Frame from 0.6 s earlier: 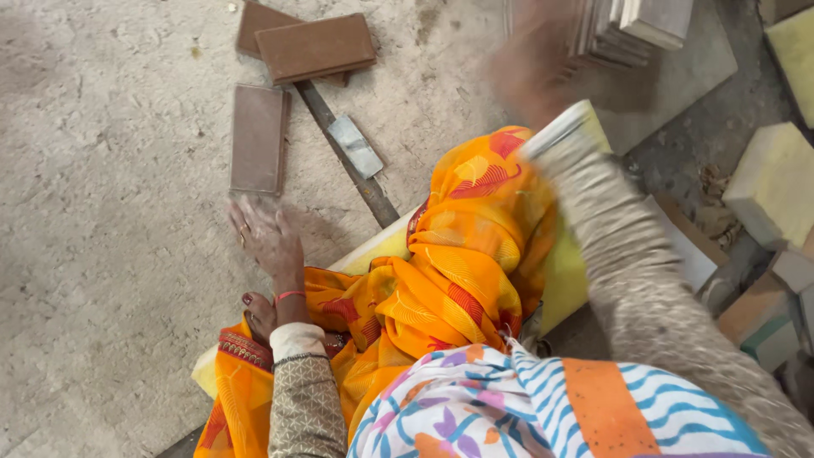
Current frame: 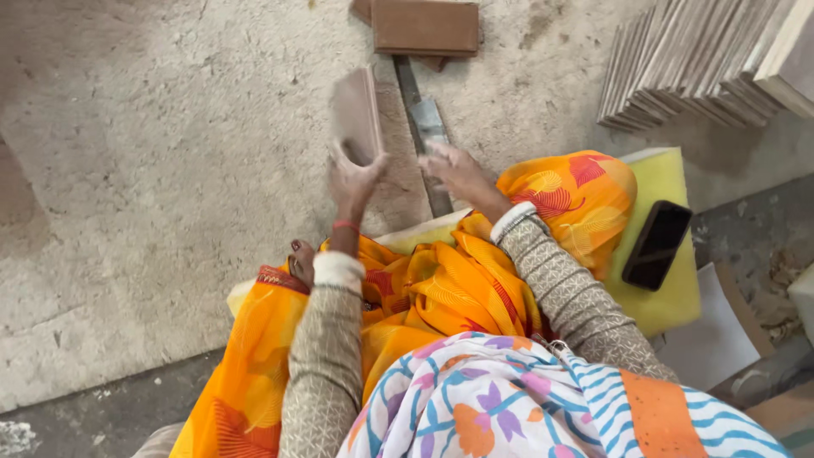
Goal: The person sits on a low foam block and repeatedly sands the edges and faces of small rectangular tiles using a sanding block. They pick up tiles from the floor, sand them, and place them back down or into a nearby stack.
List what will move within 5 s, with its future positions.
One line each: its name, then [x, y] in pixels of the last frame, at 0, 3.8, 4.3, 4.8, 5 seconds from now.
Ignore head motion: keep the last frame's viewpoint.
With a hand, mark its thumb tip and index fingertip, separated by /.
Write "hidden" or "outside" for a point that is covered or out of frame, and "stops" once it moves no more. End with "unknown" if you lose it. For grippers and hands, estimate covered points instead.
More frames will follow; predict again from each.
bunch of dusty pale-edged tiles: hidden [786, 83] [786, 83] outside outside
left hand: [384, 159]/[335, 141] [361, 140]/[368, 131] [364, 140]/[370, 130] [374, 140]/[381, 130] [404, 136]/[409, 121]

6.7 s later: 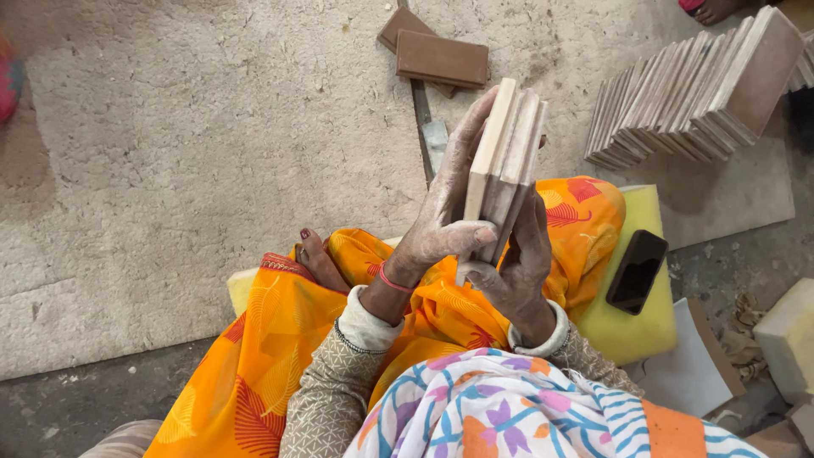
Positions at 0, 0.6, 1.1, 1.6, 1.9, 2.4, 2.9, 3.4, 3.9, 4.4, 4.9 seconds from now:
bunch of dusty pale-edged tiles: [504, 169] [499, 166] [493, 160] [473, 161] [458, 166] [425, 157] [429, 156] [475, 156] [545, 190] [599, 190] [631, 168]
left hand: [484, 238]/[491, 104] [483, 222]/[485, 93] [477, 212]/[474, 93] [484, 169]/[461, 99] [453, 145]/[478, 123] [379, 115]/[422, 103] [396, 118]/[427, 107] [494, 193]/[468, 108] [534, 260]/[516, 152] [491, 186]/[528, 178] [498, 193]/[509, 166]
right hand: [463, 275]/[520, 183] [466, 263]/[524, 173] [462, 252]/[523, 165] [457, 221]/[501, 148] [466, 210]/[491, 145] [470, 229]/[473, 194] [474, 235]/[491, 193] [486, 275]/[503, 160] [506, 260]/[581, 161] [580, 257]/[683, 152] [599, 232]/[723, 152]

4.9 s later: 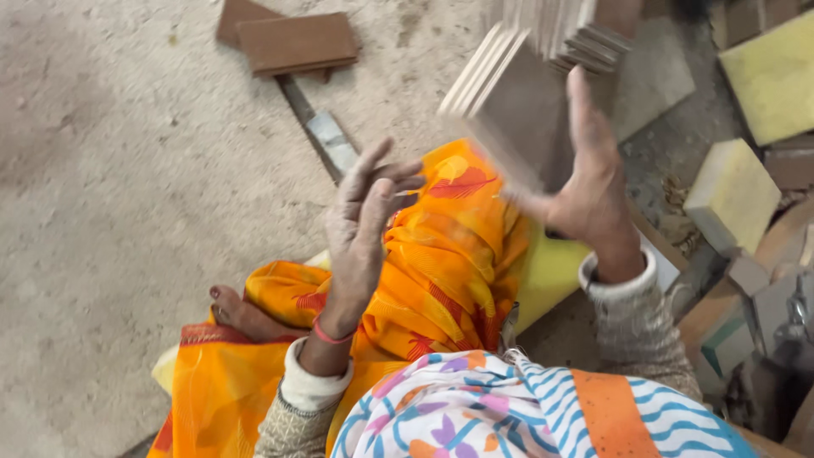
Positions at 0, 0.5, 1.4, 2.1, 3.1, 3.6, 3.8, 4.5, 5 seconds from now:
bunch of dusty pale-edged tiles: [511, 112] [648, 14] hidden hidden hidden hidden hidden hidden hidden
brown rectangular tile: [298, 43] [298, 43] [297, 41] [261, 166] [229, 183] [220, 192] [217, 196] [269, 202] [283, 204]
small pale grey sanding block: [333, 141] [333, 141] [333, 141] [333, 141] [333, 141] [333, 141] [320, 139] [303, 162] [290, 161]
left hand: [384, 188]/[388, 151] [364, 176]/[364, 144] [302, 171]/[304, 152] [213, 196]/[218, 178] [230, 190]/[196, 173] [220, 192]/[189, 181] [218, 198]/[199, 190] [244, 216]/[260, 208] [239, 214]/[263, 205]
right hand: [504, 184]/[589, 72] [636, 3]/outside [326, 103]/[309, 33] [275, 196]/[229, 157] [516, 33]/[568, 10] [348, 164]/[349, 129] [335, 141]/[341, 137] [291, 194]/[288, 153] [297, 211]/[280, 168]

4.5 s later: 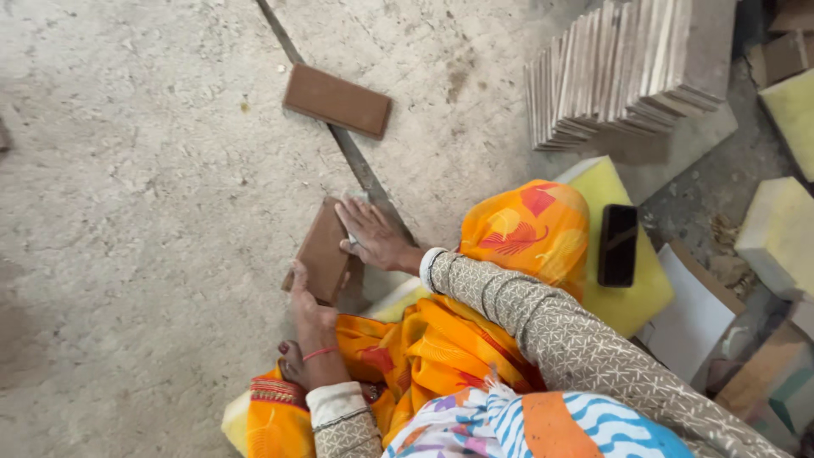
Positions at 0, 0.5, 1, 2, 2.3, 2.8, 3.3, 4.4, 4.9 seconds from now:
brown rectangular tile: [323, 251] [334, 250] [336, 244] [306, 220] [313, 232] [313, 236] [308, 235] [304, 224] [313, 230]
small pale grey sanding block: [357, 214] [348, 213] [353, 208] [304, 234] [286, 205] [274, 205] [288, 189] [301, 226] [289, 181]
left hand: [296, 262]/[309, 253] [289, 259]/[310, 248] [299, 250]/[309, 243] [279, 242]/[300, 225] [277, 252]/[304, 228] [280, 255]/[302, 231] [281, 255]/[303, 231] [274, 251]/[301, 234] [280, 247]/[296, 236]
right hand: [340, 240]/[337, 201] [346, 257]/[331, 216] [359, 248]/[340, 208] [316, 265]/[294, 224] [294, 249]/[279, 207] [275, 232]/[255, 197] [283, 223]/[270, 181] [318, 257]/[297, 222] [292, 219]/[276, 181]

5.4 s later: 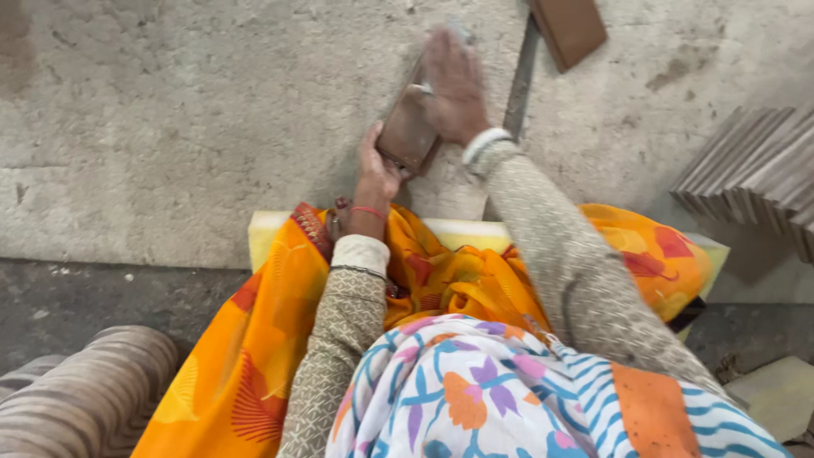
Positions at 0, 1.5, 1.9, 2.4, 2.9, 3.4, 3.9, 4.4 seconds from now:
brown rectangular tile: [421, 117] [421, 97] stops
small pale grey sanding block: [450, 45] [563, 134] [564, 137] [560, 129] [558, 130] [556, 133] [557, 142] [541, 142]
left hand: [375, 117]/[398, 113] [372, 231]/[375, 210] [374, 180]/[366, 186] [356, 185]/[337, 170] [333, 179]/[331, 170] [312, 139]/[308, 135] [295, 221]/[286, 219] [357, 114]/[334, 114]
right hand: [409, 93]/[422, 39] [584, 131]/[558, 122] [581, 130]/[557, 125] [575, 122]/[553, 120] [573, 119]/[552, 121] [572, 122]/[550, 123] [571, 132]/[550, 133] [556, 133]/[536, 135]

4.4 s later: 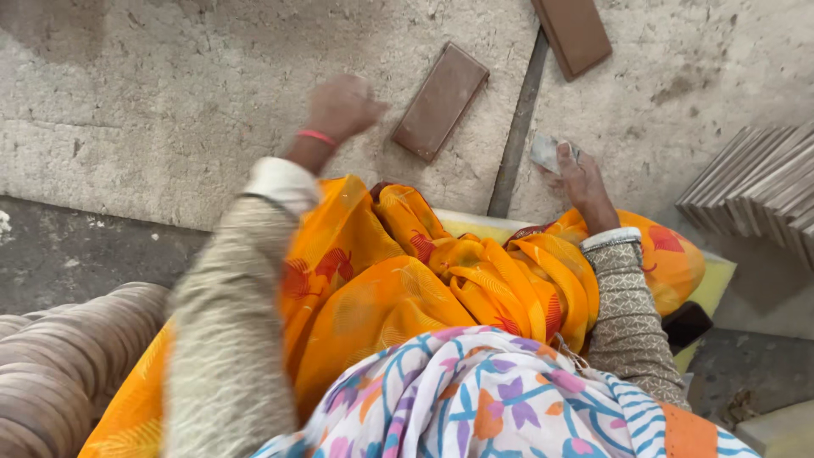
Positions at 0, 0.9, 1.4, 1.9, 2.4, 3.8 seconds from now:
brown rectangular tile: [440, 102] [467, 111] [458, 133] [469, 124] [466, 117] [466, 112]
small pale grey sanding block: [551, 154] [532, 89] [461, 122] [453, 133] [437, 142] [452, 153]
left hand: [380, 115]/[359, 115] [448, 133]/[440, 121] [407, 148]/[426, 144] [396, 135]/[438, 140] [397, 127]/[428, 128] [409, 116]/[434, 105]
right hand: [565, 144]/[547, 148] [521, 107]/[531, 73] [440, 162]/[448, 118] [441, 162]/[439, 124] [426, 179]/[419, 143] [453, 185]/[450, 148]

